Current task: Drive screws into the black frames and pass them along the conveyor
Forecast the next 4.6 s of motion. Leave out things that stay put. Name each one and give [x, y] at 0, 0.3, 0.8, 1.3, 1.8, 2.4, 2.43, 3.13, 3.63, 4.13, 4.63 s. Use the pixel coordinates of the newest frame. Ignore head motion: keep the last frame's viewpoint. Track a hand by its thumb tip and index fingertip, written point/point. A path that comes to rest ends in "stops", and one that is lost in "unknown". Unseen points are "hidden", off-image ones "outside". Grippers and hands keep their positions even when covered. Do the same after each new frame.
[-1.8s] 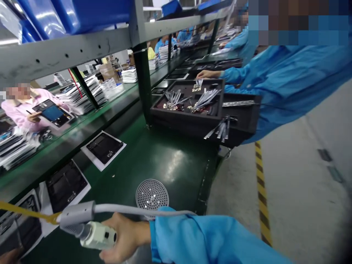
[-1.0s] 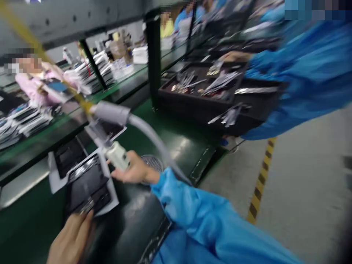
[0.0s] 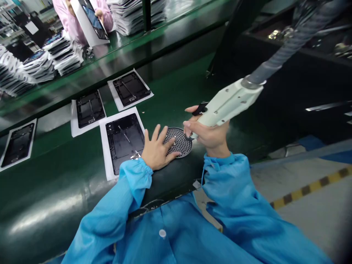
white electric screwdriver: [227, 105] [206, 110] [193, 114] [192, 115] [191, 117] [158, 133] [154, 134] [138, 153] [187, 113] [186, 114] [165, 122]
black tablet frame on white sheet: [125, 142] [125, 142] [125, 140] [126, 142] [126, 146] [123, 146] [123, 146] [120, 141] [126, 143] [125, 145] [120, 147]
left hand: [179, 154]/[174, 139] [174, 160]/[169, 144] [159, 156]/[155, 149] [138, 156]/[136, 154] [136, 163]/[134, 163] [138, 164]/[136, 166] [137, 164]/[136, 166] [131, 164]/[134, 164] [135, 164]/[131, 166] [139, 163]/[138, 160] [143, 163]/[144, 163]
right hand: [181, 121]/[187, 111] [171, 125]/[174, 116] [167, 127]/[168, 120] [166, 128]/[168, 120] [154, 134]/[159, 126] [129, 154]/[130, 145] [127, 156]/[128, 146] [120, 166]/[125, 163] [151, 134]/[154, 125] [149, 133]/[155, 122] [129, 149]/[131, 137]

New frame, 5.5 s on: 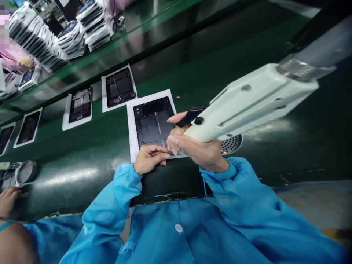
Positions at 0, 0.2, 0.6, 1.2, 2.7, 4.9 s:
white electric screwdriver: [252, 101] [251, 102] [250, 102] [232, 109] [224, 112] [183, 139]
black tablet frame on white sheet: [156, 125] [156, 126] [156, 126] [152, 130] [152, 129] [122, 85]
black tablet frame on white sheet: [119, 87] [119, 87] [119, 87] [119, 87] [119, 87] [86, 105]
left hand: [172, 158]/[168, 156] [173, 160]/[169, 154] [173, 158]/[170, 156] [171, 162]/[170, 160] [175, 161]/[169, 161] [90, 123]/[88, 120]
right hand: [169, 136]/[167, 124] [169, 136]/[167, 128] [168, 139]/[166, 125] [161, 141]/[163, 138] [160, 144]/[159, 133] [160, 152]/[160, 144]

